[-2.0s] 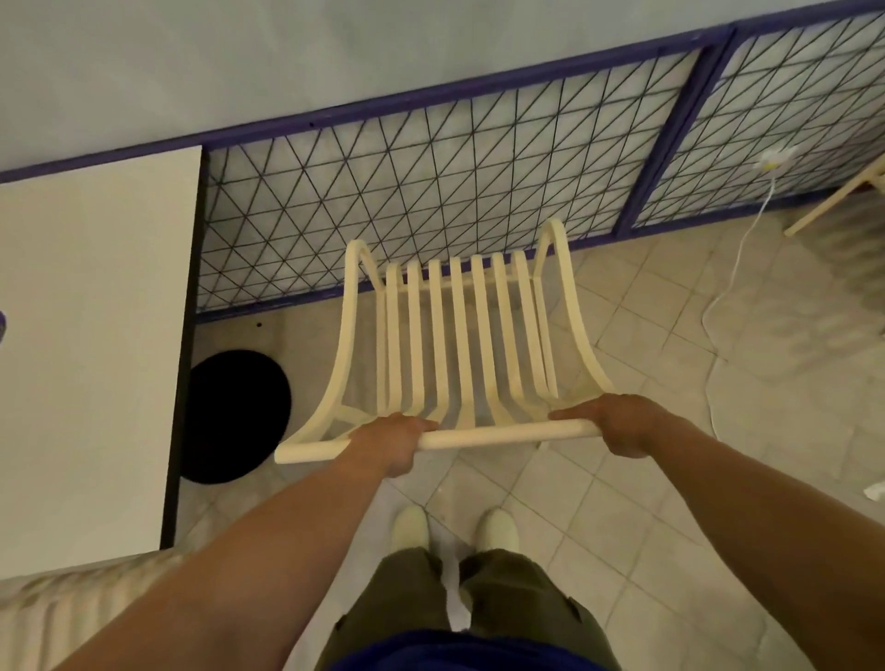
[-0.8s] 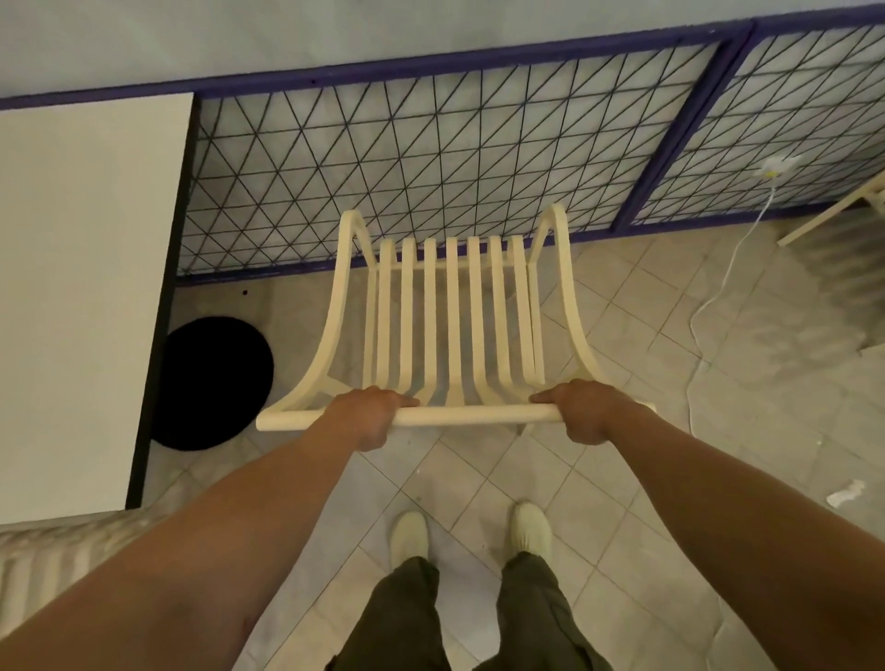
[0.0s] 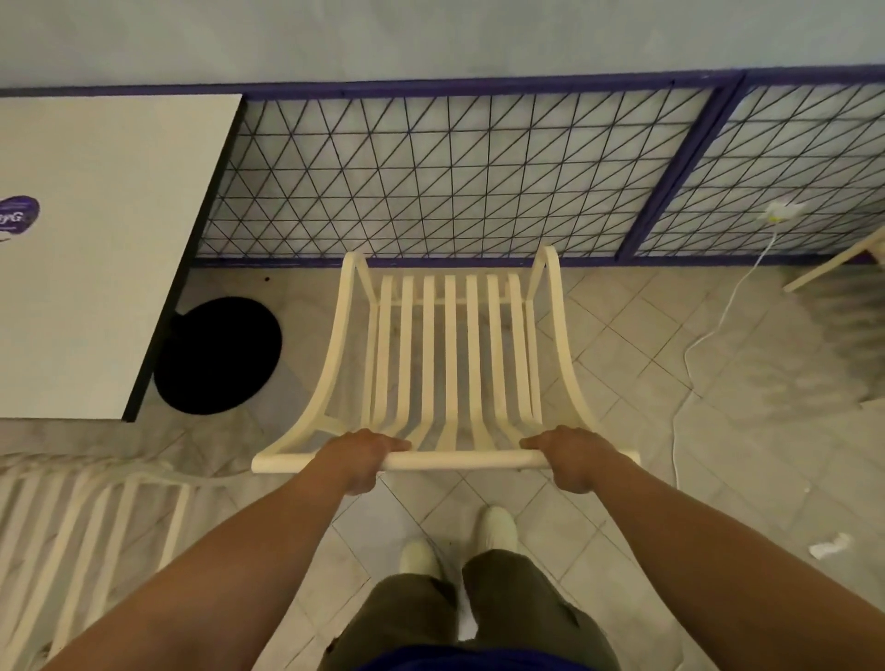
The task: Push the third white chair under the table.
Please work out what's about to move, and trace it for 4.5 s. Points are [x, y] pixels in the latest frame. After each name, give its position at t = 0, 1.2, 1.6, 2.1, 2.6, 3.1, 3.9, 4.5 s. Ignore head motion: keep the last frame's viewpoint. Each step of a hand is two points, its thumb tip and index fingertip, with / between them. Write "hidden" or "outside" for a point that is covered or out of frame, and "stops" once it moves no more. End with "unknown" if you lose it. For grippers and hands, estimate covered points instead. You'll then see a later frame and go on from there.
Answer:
white slatted armchair: [451, 379] [456, 381] [457, 378] [464, 374] [459, 374] [470, 354] [456, 340] [449, 348]
left hand: [366, 468]/[412, 438] [382, 474]/[423, 441] [411, 487]/[443, 444] [455, 483]/[469, 438] [458, 483]/[474, 438] [469, 467]/[478, 421] [474, 450]/[471, 407] [477, 448]/[474, 408]
right hand: [556, 471]/[518, 438] [574, 460]/[528, 432] [588, 424]/[540, 408] [602, 384]/[554, 383] [601, 374]/[554, 376] [602, 351]/[553, 357] [580, 318]/[537, 334] [581, 319]/[537, 333]

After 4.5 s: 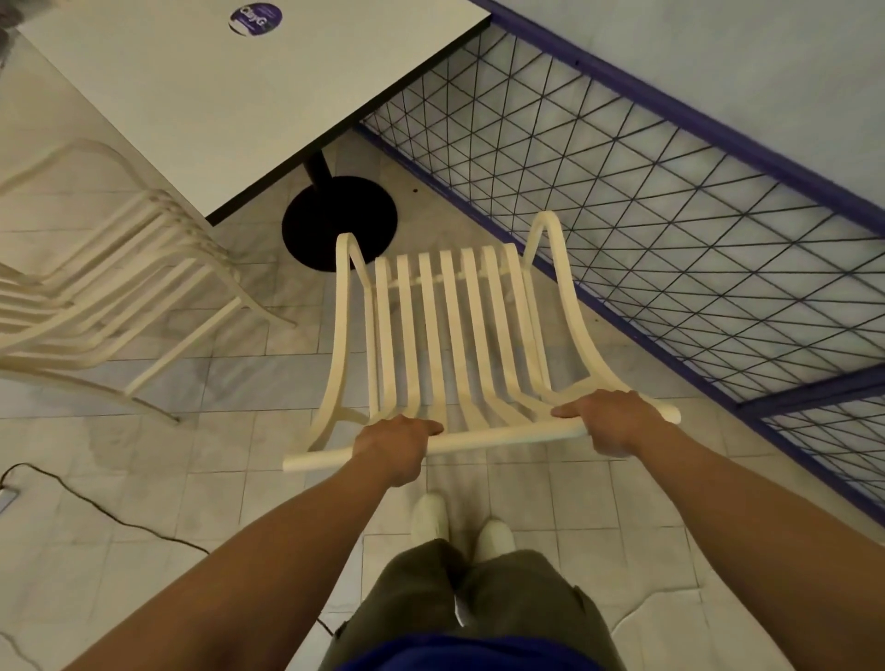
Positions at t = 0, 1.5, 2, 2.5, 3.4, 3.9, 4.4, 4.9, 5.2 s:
white slatted armchair: [459, 356] [520, 333] [526, 320] [529, 319] [576, 270] [568, 271] [574, 244] [573, 217] [554, 214]
left hand: [408, 455]/[438, 422] [491, 446]/[509, 402] [518, 434]/[530, 392] [519, 434]/[531, 390] [600, 376]/[593, 334] [602, 374]/[596, 328] [605, 346]/[597, 303] [601, 312]/[591, 273] [585, 303]/[578, 265]
right hand: [599, 432]/[549, 408] [668, 374]/[611, 368] [681, 349]/[627, 346] [682, 353]/[624, 345] [711, 257]/[658, 270] [708, 258]/[657, 265] [701, 228]/[651, 241] [693, 202]/[645, 216] [678, 195]/[630, 207]

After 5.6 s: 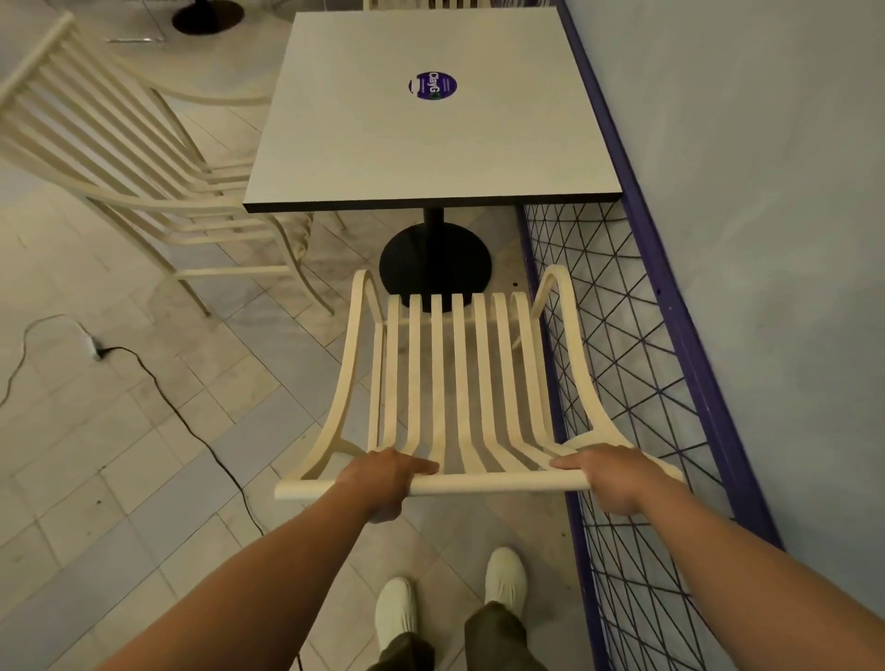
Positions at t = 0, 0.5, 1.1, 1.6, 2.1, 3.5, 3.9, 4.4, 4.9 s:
white slatted armchair: [460, 396] [472, 396] [478, 392] [477, 386] [477, 359] [480, 359] [479, 357] [478, 351] [480, 347]
left hand: [399, 499]/[438, 458] [393, 487]/[439, 449] [414, 484]/[433, 439] [404, 464]/[432, 431] [411, 416]/[435, 388] [427, 418]/[446, 394] [434, 411]/[445, 387] [438, 403]/[446, 379] [469, 392]/[449, 371]
right hand: [604, 483]/[547, 450] [618, 481]/[561, 448] [612, 477]/[571, 441] [618, 457]/[572, 426] [607, 406]/[568, 383] [618, 408]/[576, 391] [614, 405]/[575, 385] [611, 397]/[573, 375] [600, 395]/[579, 362]

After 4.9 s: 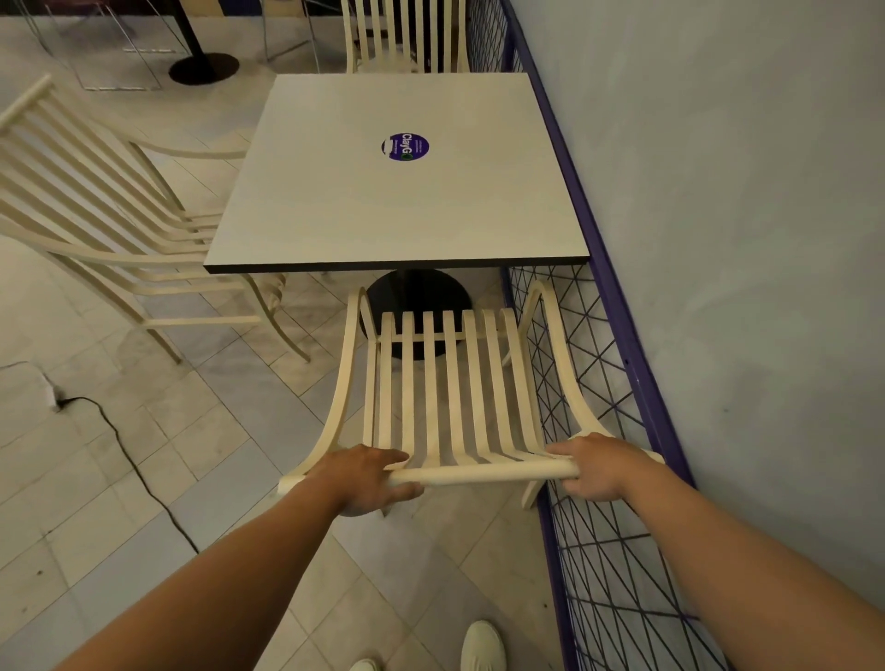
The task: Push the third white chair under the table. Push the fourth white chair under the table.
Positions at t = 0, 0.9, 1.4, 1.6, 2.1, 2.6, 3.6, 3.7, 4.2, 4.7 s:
white slatted armchair: [454, 404] [336, 352] stops
left hand: [421, 483]/[405, 452] [321, 461]/[319, 406] [259, 405]/[246, 350] [202, 392]/[187, 343] [33, 327]/[40, 309] outside outside outside outside outside/[33, 102]
right hand: [562, 483]/[542, 442] [439, 430]/[454, 369] [347, 378]/[359, 322] [282, 365]/[298, 316] [99, 316]/[122, 288] [21, 254]/[55, 234] outside outside outside outside/[47, 133]

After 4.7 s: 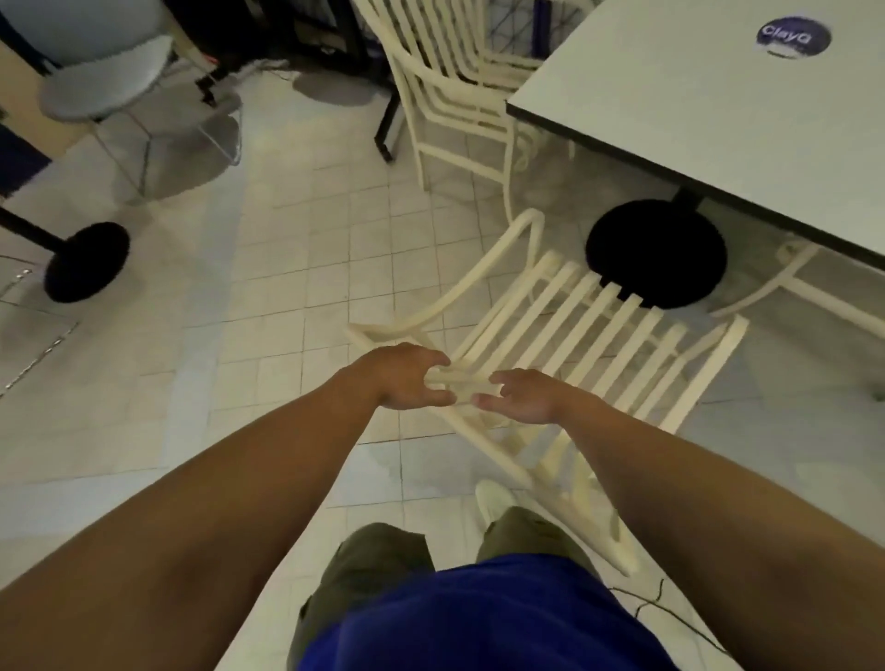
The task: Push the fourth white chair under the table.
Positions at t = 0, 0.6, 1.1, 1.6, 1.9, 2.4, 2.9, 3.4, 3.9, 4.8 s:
white slatted armchair: [560, 380] [538, 372] [540, 374] [541, 373] [554, 354] [572, 317] [577, 307] [582, 305] [595, 292] [603, 289]
left hand: [456, 396]/[447, 358] [411, 419]/[435, 391] [419, 394]/[456, 391] [423, 385]/[462, 387] [441, 360]/[480, 365] [469, 315]/[506, 321] [485, 313]/[513, 308] [479, 299]/[520, 303] [499, 281]/[539, 287] [503, 281]/[547, 288]
right hand: [469, 397]/[490, 377] [447, 444]/[485, 420] [509, 476]/[496, 422] [524, 475]/[509, 422] [547, 448]/[526, 400] [574, 393]/[552, 352] [580, 373]/[564, 338] [611, 385]/[586, 337] [629, 367]/[605, 322] [638, 371]/[613, 325]

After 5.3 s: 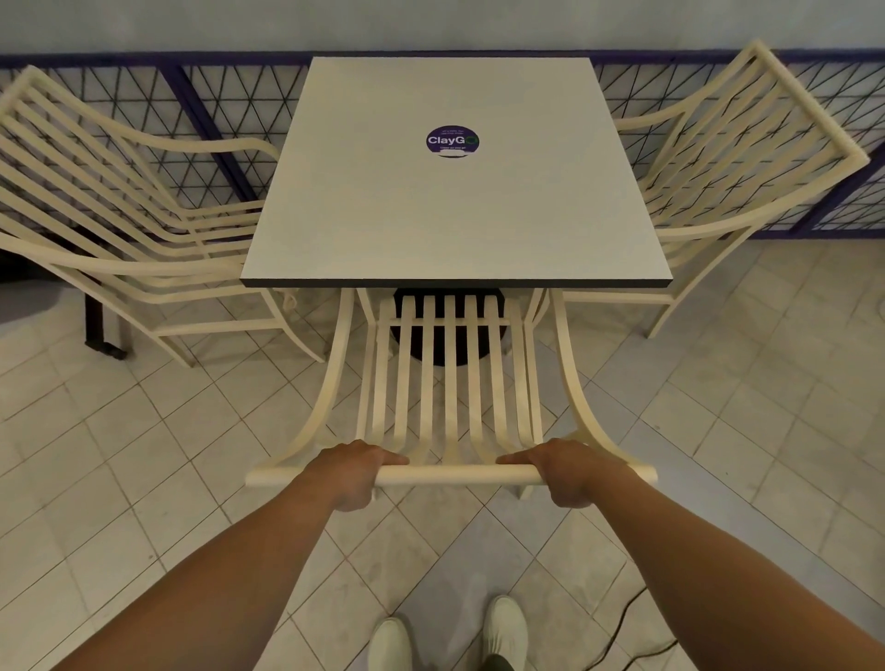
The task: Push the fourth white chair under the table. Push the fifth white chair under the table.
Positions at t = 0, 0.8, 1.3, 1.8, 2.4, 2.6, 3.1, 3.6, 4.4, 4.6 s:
white slatted armchair: [449, 394] [446, 393] [447, 394] [432, 389] stops
left hand: [363, 481]/[411, 454] [360, 478]/[405, 449] [395, 489]/[400, 442] [407, 522]/[388, 457] outside/[205, 600] outside outside outside outside outside
right hand: [545, 485]/[497, 453] [542, 482]/[493, 450] [518, 490]/[496, 447] [493, 518]/[493, 455] [273, 633]/[280, 538] outside/[140, 626] outside outside outside outside

